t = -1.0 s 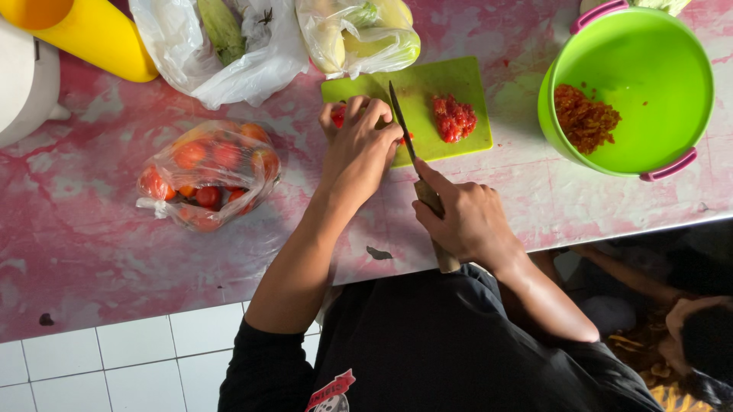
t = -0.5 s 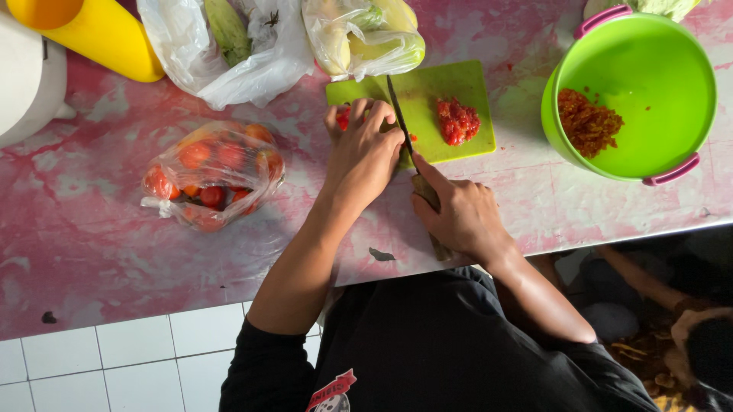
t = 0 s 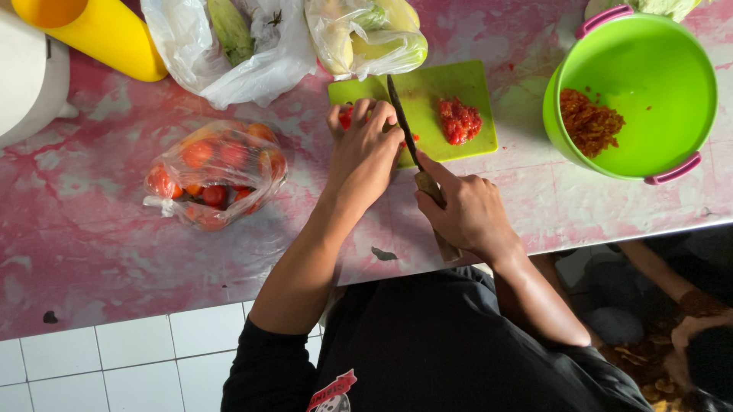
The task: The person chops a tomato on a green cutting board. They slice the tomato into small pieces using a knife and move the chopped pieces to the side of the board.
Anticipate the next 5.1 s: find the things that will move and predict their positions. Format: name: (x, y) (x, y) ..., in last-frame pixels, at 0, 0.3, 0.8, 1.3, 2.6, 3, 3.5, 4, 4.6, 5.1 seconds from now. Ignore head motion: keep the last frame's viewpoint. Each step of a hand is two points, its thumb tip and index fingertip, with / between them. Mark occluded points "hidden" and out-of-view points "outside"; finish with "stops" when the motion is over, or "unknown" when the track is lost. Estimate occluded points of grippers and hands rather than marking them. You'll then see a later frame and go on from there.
knife with wooden handle: (419, 169) (412, 168) (416, 167) (416, 174) (410, 180) (451, 169) (457, 163) (478, 204) (470, 205) (463, 191)
left hand: (395, 147)/(396, 144) (395, 150)/(394, 148) (392, 147)/(395, 147) (397, 149)/(398, 145) (381, 144)/(381, 127) (365, 149)/(369, 103) (428, 167)/(463, 152) (401, 152)/(430, 126) (405, 147)/(400, 106) (387, 143)/(394, 91)
right hand: (419, 197)/(420, 150) (412, 196)/(411, 150) (419, 192)/(416, 148) (418, 206)/(417, 159) (415, 211)/(416, 166) (449, 199)/(456, 158) (456, 200)/(480, 142) (488, 241)/(501, 189) (481, 242)/(479, 205) (467, 225)/(472, 188)

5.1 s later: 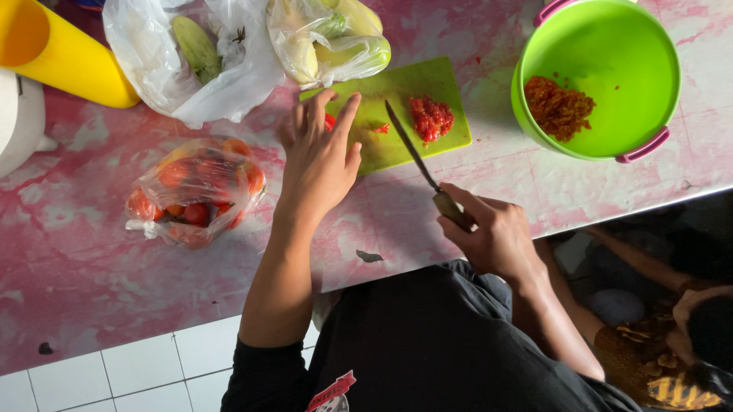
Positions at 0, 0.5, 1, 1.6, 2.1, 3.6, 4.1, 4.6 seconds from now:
knife with wooden handle: (435, 188) (433, 171) (435, 175) (441, 172) (459, 165) (494, 146) stops
green cutting board: (385, 119) (385, 119) (385, 119) (385, 119) (385, 119) (402, 135) (411, 161) (407, 159)
tomato half: (326, 127) (331, 134) (342, 140) (295, 129) hidden (302, 144) stops
chopped tomato pieces: (431, 119) (434, 116) (453, 134) stops
left hand: (357, 148)/(357, 96) (342, 157)/(345, 96) (352, 163)/(347, 103) (333, 138)/(311, 127) (341, 130)/(309, 132) (363, 214)/(362, 97) (377, 213)/(333, 162) (350, 178)/(319, 168)
right hand: (443, 222)/(444, 184) (434, 199)/(442, 165) (435, 206)/(443, 171) (446, 207)/(450, 169) (463, 203)/(468, 166) (499, 169)/(496, 140) stops

